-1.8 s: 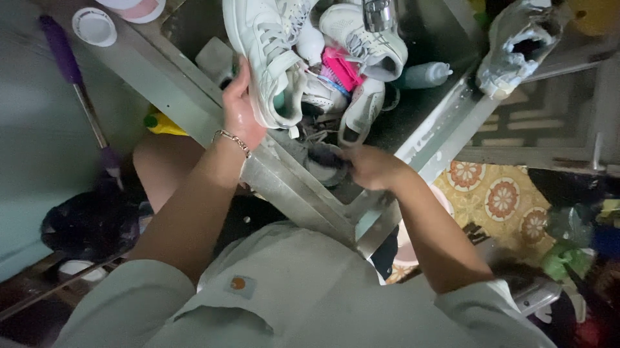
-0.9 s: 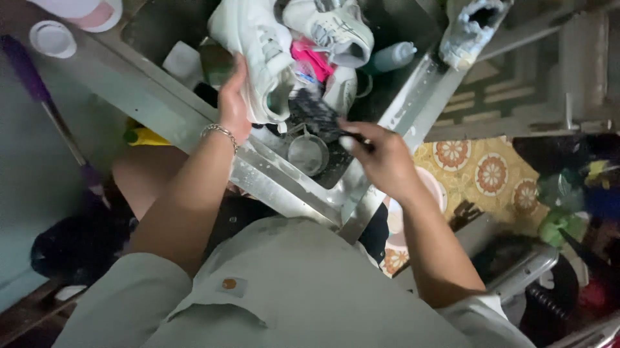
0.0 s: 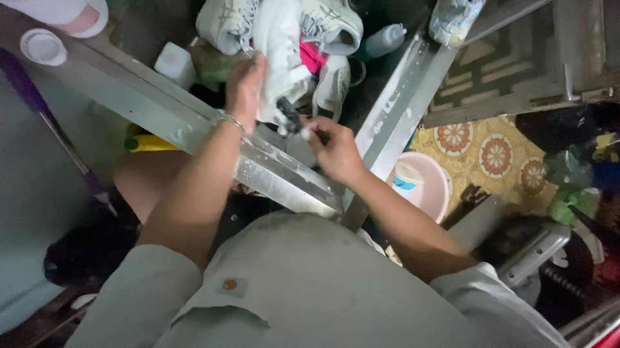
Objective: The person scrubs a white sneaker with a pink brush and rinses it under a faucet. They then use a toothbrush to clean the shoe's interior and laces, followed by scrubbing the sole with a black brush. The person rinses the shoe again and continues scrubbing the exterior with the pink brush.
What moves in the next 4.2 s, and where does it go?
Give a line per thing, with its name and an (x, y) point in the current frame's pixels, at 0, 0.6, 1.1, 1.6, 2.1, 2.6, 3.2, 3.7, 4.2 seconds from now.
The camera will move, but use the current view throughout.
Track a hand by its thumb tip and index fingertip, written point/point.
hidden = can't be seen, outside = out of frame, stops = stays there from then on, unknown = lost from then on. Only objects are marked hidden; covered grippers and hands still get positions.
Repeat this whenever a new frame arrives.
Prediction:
white sneaker with strap: (278, 56) (283, 63) (292, 71) (278, 61) (280, 62) (281, 65) (296, 73) (314, 96) (324, 114)
black scrub brush: (295, 120) (302, 108) (303, 127) (301, 111) (299, 111) (298, 92) (312, 122) (341, 125) (326, 149)
left hand: (264, 53)/(278, 61) (263, 55)/(272, 61) (278, 65)/(275, 82) (268, 57)/(276, 73) (271, 61)/(278, 70) (264, 59)/(269, 66) (279, 67)/(282, 80) (305, 90)/(298, 107) (317, 106)/(316, 117)
right hand: (308, 128)/(303, 130) (316, 127)/(302, 112) (317, 140)/(310, 140) (306, 119)/(305, 119) (307, 116)/(299, 114) (312, 107)/(305, 93) (328, 130)/(319, 122) (349, 132)/(348, 136) (347, 141)/(339, 149)

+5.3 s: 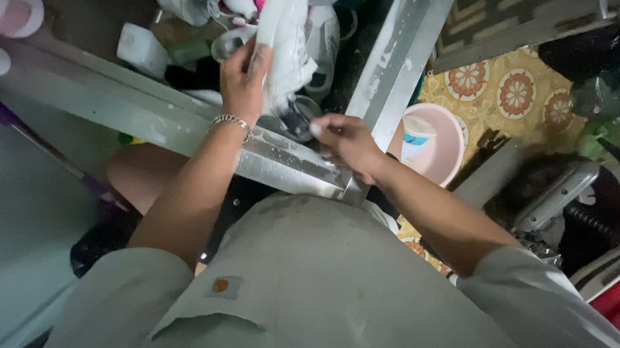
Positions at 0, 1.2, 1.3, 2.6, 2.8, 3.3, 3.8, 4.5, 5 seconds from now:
white sneaker with strap: (286, 53) (267, 36) (267, 35) (286, 45) (276, 37) (290, 48) (283, 40) (240, 113) (241, 127)
black scrub brush: (303, 126) (295, 78) (295, 86) (312, 83) (294, 97) (311, 83) (301, 78) (298, 127) (356, 74)
left hand: (269, 47)/(270, 37) (256, 31)/(256, 59) (259, 32)/(255, 63) (275, 37)/(283, 52) (266, 29)/(269, 43) (280, 46)/(280, 64) (271, 38)/(279, 56) (250, 125)/(227, 81) (238, 145)/(233, 141)
right hand: (314, 125)/(313, 130) (302, 86)/(303, 101) (307, 89)/(306, 104) (312, 80)/(306, 82) (307, 99)/(300, 106) (314, 76)/(307, 81) (310, 75)/(304, 81) (307, 125)/(296, 127) (375, 80)/(358, 76)

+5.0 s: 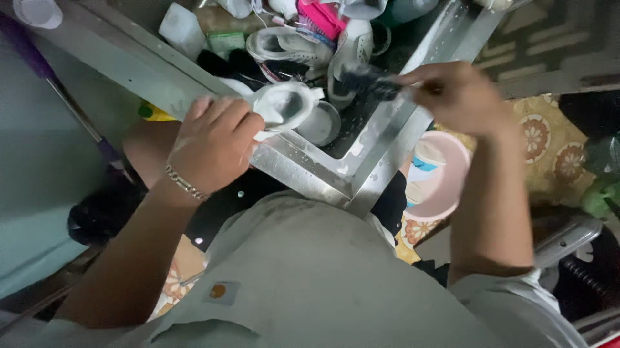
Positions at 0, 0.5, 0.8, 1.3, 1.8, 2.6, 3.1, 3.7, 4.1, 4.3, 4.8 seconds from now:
white sneaker with strap: (263, 116) (263, 116) (270, 112) (292, 135) (290, 132) (288, 131) (290, 130) (292, 132) stops
black scrub brush: (383, 85) (318, 125) (353, 89) (331, 111) (309, 132) (305, 125) (323, 112) (312, 129) (345, 101) (335, 113) (321, 133)
left hand: (257, 133)/(254, 128) (271, 144)/(266, 113) (286, 129)/(282, 105) (310, 113)/(302, 114) (293, 112)/(283, 128) (292, 115)/(288, 115) (299, 115)/(291, 121) (299, 118)/(292, 124) (308, 118)/(296, 123) (309, 125)/(304, 122) (295, 124)/(292, 130)
right hand: (400, 94)/(384, 88) (338, 123)/(335, 125) (371, 120)/(366, 91) (343, 129)/(345, 126) (333, 140)/(332, 138) (330, 136)/(330, 134) (339, 131)/(339, 128) (336, 134)/(334, 132) (347, 123)/(347, 121) (355, 129)/(354, 126) (348, 136)/(344, 130)

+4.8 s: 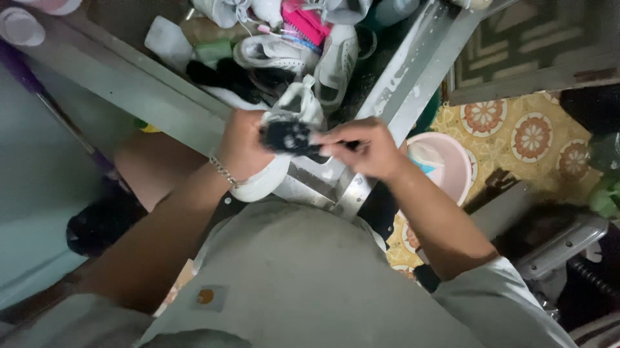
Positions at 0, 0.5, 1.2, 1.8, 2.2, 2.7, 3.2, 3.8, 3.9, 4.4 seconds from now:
white sneaker with strap: (278, 143) (281, 146) (280, 141) (219, 105) (237, 105) (282, 118) stops
black scrub brush: (302, 140) (309, 138) (355, 97) (302, 134) (336, 107) (312, 120) (298, 151) (311, 141) (322, 122) (323, 124)
left hand: (278, 132)/(276, 138) (292, 139)/(288, 138) (291, 140)/(299, 129) (261, 166)/(251, 142) (273, 155)/(265, 134) (284, 150)/(275, 130) (287, 150)/(282, 128) (285, 158)/(284, 134) (284, 158)/(282, 135) (290, 154)/(284, 131)
right hand: (330, 143)/(325, 136) (332, 145)/(329, 137) (369, 113)/(369, 112) (312, 134)/(306, 126) (351, 122)/(347, 107) (326, 134)/(327, 121) (317, 156)/(317, 150) (330, 146)/(326, 139) (330, 143)/(328, 137) (330, 139)/(327, 131)

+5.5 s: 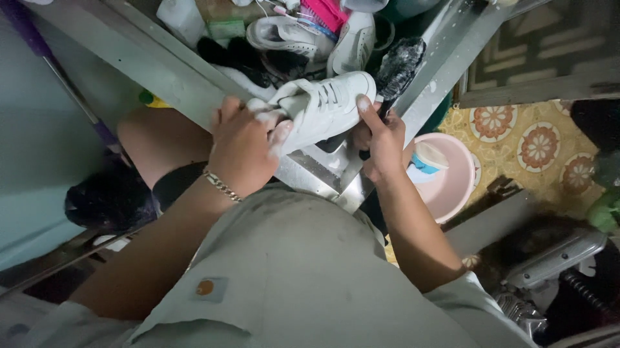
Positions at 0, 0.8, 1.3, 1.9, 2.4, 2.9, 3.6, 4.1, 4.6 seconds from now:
white sneaker with strap: (312, 111) (306, 97) (287, 59) (252, 77) (251, 111) (255, 109) (254, 110) (257, 111) (258, 116)
black scrub brush: (395, 79) (365, 15) (323, 113) (310, 124) (305, 124) (296, 140) (308, 132) (295, 137) (310, 139)
left hand: (285, 124)/(280, 128) (270, 61)/(317, 65) (288, 42)/(288, 48) (231, 57)/(229, 38) (261, 135)/(251, 95) (254, 129)/(249, 87) (259, 132)/(254, 88) (258, 135)/(257, 90) (258, 139)/(257, 93)
right hand: (361, 97)/(363, 116) (369, 58)/(377, 34) (344, 115)/(329, 113) (315, 121)/(305, 109) (313, 132)/(310, 127) (303, 146)/(304, 143) (317, 144)/(315, 141) (300, 146)/(298, 145) (312, 146)/(308, 142)

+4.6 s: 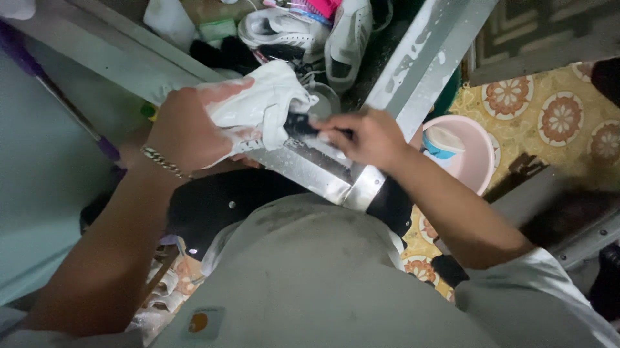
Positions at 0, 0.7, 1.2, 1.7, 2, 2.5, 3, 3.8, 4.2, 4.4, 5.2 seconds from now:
white sneaker with strap: (254, 109) (257, 116) (255, 124) (254, 121) (255, 123) (258, 123) (257, 118) (262, 121) (261, 123) (266, 123) (245, 118)
black scrub brush: (312, 128) (311, 126) (310, 147) (306, 134) (313, 129) (309, 153) (323, 135) (315, 144) (316, 152) (325, 137) (396, 118)
left hand: (256, 133)/(251, 85) (265, 137)/(256, 90) (252, 106)/(256, 93) (255, 107)/(255, 95) (252, 116)/(254, 100) (250, 121)/(249, 95) (251, 129)/(252, 97) (253, 124)/(251, 101) (253, 127)/(253, 101) (255, 124)/(254, 101) (226, 105)/(223, 99)
right hand: (315, 135)/(310, 132) (313, 134)/(314, 132) (316, 150)/(312, 147) (310, 149)/(304, 144) (314, 140)/(312, 138) (316, 161)/(312, 156) (326, 151)/(327, 146) (318, 156)/(315, 153) (323, 161)/(318, 159) (329, 150)/(321, 144) (406, 138)/(405, 124)

